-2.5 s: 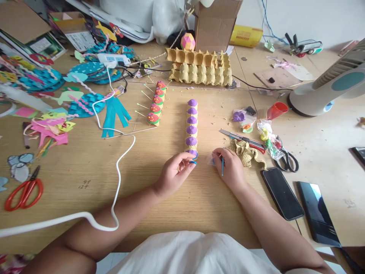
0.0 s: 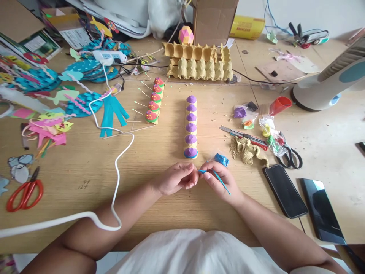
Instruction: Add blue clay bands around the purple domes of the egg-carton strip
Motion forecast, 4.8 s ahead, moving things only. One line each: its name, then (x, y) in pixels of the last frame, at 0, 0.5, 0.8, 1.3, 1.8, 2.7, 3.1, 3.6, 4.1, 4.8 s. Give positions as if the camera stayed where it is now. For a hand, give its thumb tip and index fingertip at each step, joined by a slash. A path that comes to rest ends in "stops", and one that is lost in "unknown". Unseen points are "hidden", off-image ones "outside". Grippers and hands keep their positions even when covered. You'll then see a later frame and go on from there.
blue sculpting tool: (221, 182) (217, 188) (216, 188) (221, 185) (224, 178) (222, 181) (222, 181) (220, 181) (229, 176) (219, 163)
small strip of blue clay: (202, 172) (200, 182) (200, 182) (207, 175) (208, 168) (201, 173) (200, 170) (201, 173) (193, 158) (198, 153)
left hand: (193, 165)/(191, 183) (197, 174)/(192, 199) (199, 178)/(191, 203) (196, 166)/(201, 171) (200, 175)/(201, 170) (197, 175)/(201, 172) (196, 172)/(203, 167) (199, 174)/(207, 167) (189, 164)/(195, 155) (197, 155)/(199, 151)
right hand: (204, 174)/(201, 175) (200, 185)/(199, 186) (198, 186)/(200, 183) (205, 178)/(205, 178) (209, 167)/(207, 173) (204, 174)/(202, 182) (203, 171)/(202, 181) (200, 175)/(200, 183) (211, 162)/(213, 180) (200, 149)/(199, 165)

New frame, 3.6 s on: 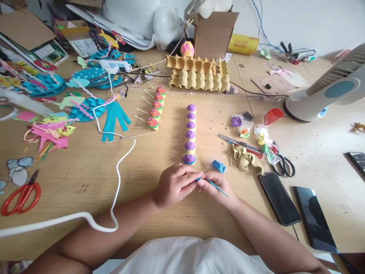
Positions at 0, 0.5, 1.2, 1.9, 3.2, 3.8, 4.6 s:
blue sculpting tool: (217, 187) (225, 183) (216, 170) (212, 170) (210, 170) (215, 172) (213, 172)
small strip of blue clay: (198, 179) (192, 164) (196, 160) (192, 161) stops
left hand: (196, 180)/(204, 173) (187, 170)/(193, 162) (195, 161)/(197, 158) (193, 163)/(195, 160) stops
right hand: (197, 181)/(197, 189) (208, 168)/(210, 186) (199, 156)/(197, 171) (195, 159)/(196, 168) (195, 163)/(194, 169) (201, 162)/(194, 169) (199, 159)/(194, 168)

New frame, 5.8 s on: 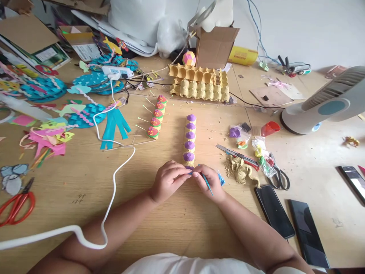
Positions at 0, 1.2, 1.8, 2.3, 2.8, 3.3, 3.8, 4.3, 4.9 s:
left hand: (190, 175)/(191, 172) (192, 179)/(192, 176) (190, 177)/(190, 177) (189, 176)/(186, 180) (187, 173)/(184, 179) (190, 176)/(191, 168) (189, 175)/(193, 173) (189, 175)/(192, 172) (189, 178)/(191, 167)
right hand: (193, 173)/(192, 178) (195, 174)/(193, 182) (193, 175)/(196, 186) (192, 176)/(196, 189) (192, 175)/(196, 187) (192, 175)/(192, 176) (191, 177)/(190, 175) stops

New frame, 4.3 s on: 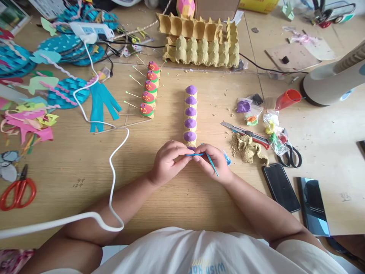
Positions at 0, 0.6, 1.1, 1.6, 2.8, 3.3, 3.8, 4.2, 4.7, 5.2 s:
left hand: (191, 156)/(194, 153) (191, 160)/(193, 148) (195, 163)/(196, 148) (190, 155)/(193, 152) (191, 155)/(192, 153) (189, 154)/(191, 153) (190, 153)/(189, 155) (190, 154)/(190, 153) (192, 157)/(192, 150) (187, 152)/(188, 148)
right hand: (194, 158)/(194, 157) (194, 155)/(193, 154) (195, 156)/(195, 166) (194, 158)/(191, 150) (194, 155)/(194, 153) (194, 156)/(193, 156) (195, 155)/(194, 159) (193, 156)/(192, 156) (193, 156)/(193, 158) (193, 156)/(193, 154)

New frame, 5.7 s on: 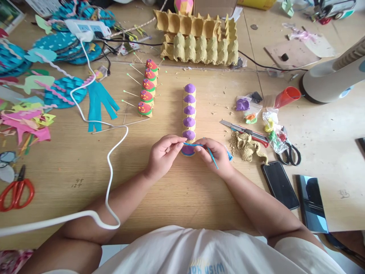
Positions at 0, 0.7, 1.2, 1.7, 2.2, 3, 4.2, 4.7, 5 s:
blue sculpting tool: (213, 158) (210, 149) (207, 150) (206, 150) (206, 149) (207, 150) (208, 148) stops
left hand: (183, 144)/(186, 140) (184, 140)/(184, 138) (183, 140)/(185, 139) (182, 139)/(184, 139) (182, 140)/(184, 139) (181, 140)/(183, 140) (178, 140)/(181, 137) stops
right hand: (195, 148)/(192, 148) (195, 141)/(195, 141) (194, 142)/(194, 142) (194, 142)/(194, 143) (194, 142)/(194, 142) (195, 143)/(195, 143) (200, 140)/(196, 139) (199, 139)/(196, 139) (200, 139)/(199, 139)

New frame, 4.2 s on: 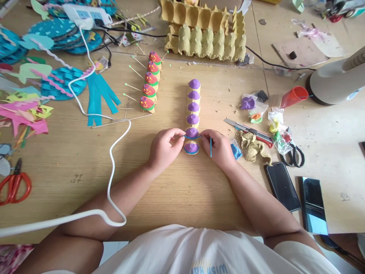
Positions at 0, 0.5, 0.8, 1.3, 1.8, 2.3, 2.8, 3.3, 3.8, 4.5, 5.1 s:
right hand: (203, 139)/(199, 138) (203, 138)/(200, 137) (203, 138)/(202, 137) (203, 135)/(203, 137) (200, 140)/(200, 139) (199, 142)/(199, 142) (199, 142)/(199, 142) (197, 143)/(197, 143) (198, 139)/(198, 140) (200, 137)/(199, 138) (202, 140)/(198, 137)

